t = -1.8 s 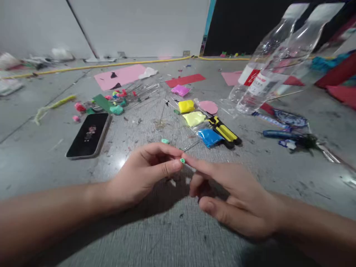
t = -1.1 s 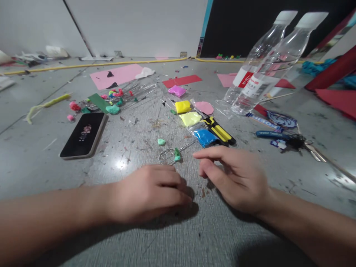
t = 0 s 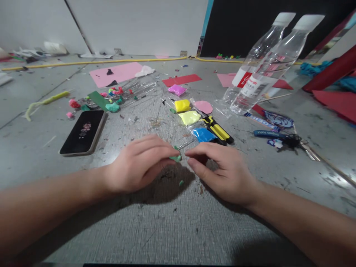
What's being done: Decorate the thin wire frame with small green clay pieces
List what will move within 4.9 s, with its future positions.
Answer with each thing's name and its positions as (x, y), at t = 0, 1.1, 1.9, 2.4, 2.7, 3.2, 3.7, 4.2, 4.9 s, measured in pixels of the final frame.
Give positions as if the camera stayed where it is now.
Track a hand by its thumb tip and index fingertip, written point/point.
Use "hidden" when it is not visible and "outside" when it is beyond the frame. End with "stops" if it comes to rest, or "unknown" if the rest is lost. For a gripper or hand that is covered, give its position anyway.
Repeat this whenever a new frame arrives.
larger light green clay lump: (175, 158) (167, 157) (165, 145) (164, 140) stops
left hand: (170, 160)/(181, 157) (171, 159)/(173, 159) (168, 151)/(171, 150) (186, 173)/(177, 183) (190, 179)/(179, 186) (188, 182)/(177, 186) (181, 189)/(170, 190) (184, 185)/(177, 189) (185, 189)/(174, 185)
right hand: (188, 161)/(184, 162) (196, 155)/(203, 169) (189, 156)/(187, 158) (190, 166)/(188, 175) (181, 183)/(183, 184) (185, 179)/(177, 186) (178, 184)/(182, 182) (189, 162)/(182, 166) (185, 161)/(180, 158)

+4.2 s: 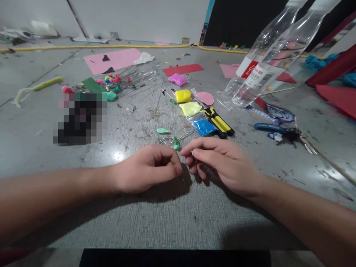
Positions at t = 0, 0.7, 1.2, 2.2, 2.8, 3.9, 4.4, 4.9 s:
small green clay piece: hidden hidden (186, 173) (182, 154) (182, 153) (183, 161) (177, 152) (178, 147)
left hand: (183, 175)/(176, 179) (184, 179)/(172, 175) (185, 174)/(182, 178) (184, 157)/(176, 158) (184, 157)/(178, 159) (185, 165)/(184, 165) (184, 159)/(175, 158) (183, 156)/(173, 153)
right hand: (189, 152)/(181, 156) (185, 150)/(179, 148) (187, 149)/(188, 152) (196, 161)/(185, 158) (189, 173)/(186, 175) (187, 185)/(186, 179) (196, 164)/(185, 162) (191, 166)/(173, 145)

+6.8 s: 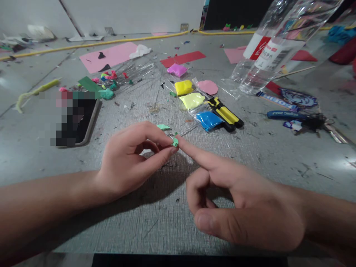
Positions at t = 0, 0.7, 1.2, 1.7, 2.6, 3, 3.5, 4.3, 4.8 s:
small green clay piece: (175, 143) (174, 144) (175, 145) (176, 145) (180, 152) (185, 164) (186, 167) (184, 176) (183, 181)
left hand: (173, 149)/(172, 148) (172, 149)/(176, 149) (172, 150)/(178, 150) (173, 151)/(182, 150) (178, 158)/(187, 158) (185, 171)/(191, 173) (185, 172)/(189, 175) (179, 181)/(184, 177) (162, 131)/(165, 123)
right hand: (185, 226)/(172, 139) (188, 223)/(171, 140) (187, 215)/(169, 138) (188, 193)/(164, 141) (188, 172)/(170, 154) (186, 169)/(182, 170) (186, 174)/(189, 178) (197, 141)/(196, 149) (196, 142)/(196, 151)

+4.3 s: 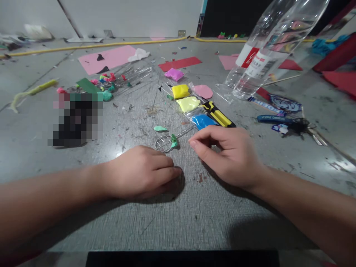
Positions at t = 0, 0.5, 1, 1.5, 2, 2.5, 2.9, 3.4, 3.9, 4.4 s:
larger light green clay lump: (160, 128) (159, 129) (174, 149) (174, 160) (178, 163) (175, 152) (179, 154) (172, 160) (180, 156) (181, 163)
left hand: (174, 180)/(180, 176) (160, 132)/(163, 125) (170, 150)/(175, 151) (180, 163)/(182, 167) (179, 161)/(171, 173) (175, 144)/(178, 163) (178, 155)/(177, 163) (181, 166)/(165, 173) (178, 160)/(174, 171) (180, 161)/(176, 170)
right hand: (192, 142)/(191, 149) (191, 143)/(191, 151) (186, 154)/(180, 147) (186, 165)/(183, 174) (185, 165)/(187, 173) (185, 154)/(182, 158) (187, 156)/(187, 162) (172, 184)/(182, 174) (177, 165)/(179, 160) (188, 161)/(188, 173)

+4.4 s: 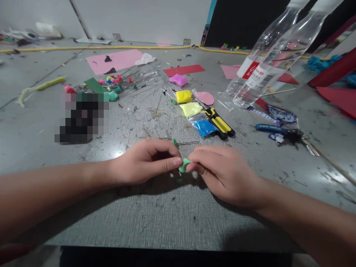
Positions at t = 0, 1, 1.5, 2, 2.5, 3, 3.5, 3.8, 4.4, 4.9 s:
larger light green clay lump: (185, 165) (184, 159) (185, 161) (184, 161) (179, 158) (179, 160) (183, 162) (177, 156) (176, 162) (177, 164)
left hand: (182, 163)/(178, 171) (182, 160)/(175, 167) (181, 163)/(168, 164) (180, 161)/(165, 163) (182, 163)/(178, 167) (177, 162)/(176, 174) (183, 160)/(172, 176) (181, 160)/(179, 167) (175, 161)/(184, 164) (181, 166)/(179, 169)
right hand: (191, 163)/(189, 175) (183, 161)/(176, 161) (188, 159)/(168, 149) (183, 164)/(169, 151) (185, 158)/(180, 162) (178, 168)/(180, 164) (189, 161)/(185, 165) (188, 160)/(178, 160) (176, 165)/(183, 161) (182, 164)/(180, 165)

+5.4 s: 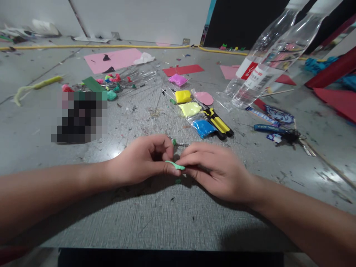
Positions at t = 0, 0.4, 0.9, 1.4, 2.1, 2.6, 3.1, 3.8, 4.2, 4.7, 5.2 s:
larger light green clay lump: (177, 165) (180, 159) (179, 163) (178, 161) (179, 163) (178, 163) (179, 165) (175, 159) (156, 121) (149, 138) (149, 138)
left hand: (180, 173)/(167, 161) (182, 166)/(177, 164) (174, 171)/(187, 167) (179, 163)/(179, 165) (179, 167)/(177, 168) (173, 162)/(181, 174) (181, 169)/(181, 166) (179, 164)/(172, 170) (158, 125)/(166, 118) (158, 125)/(159, 122) (180, 164)/(181, 171)
right hand: (184, 169)/(176, 171) (188, 159)/(178, 163) (183, 164)/(183, 166) (190, 162)/(178, 164) (184, 164)/(178, 166) (179, 168)/(177, 165) (185, 170)/(178, 171) (185, 155)/(186, 163) (198, 139)/(206, 158) (183, 151)/(186, 157) (186, 154)/(188, 163)

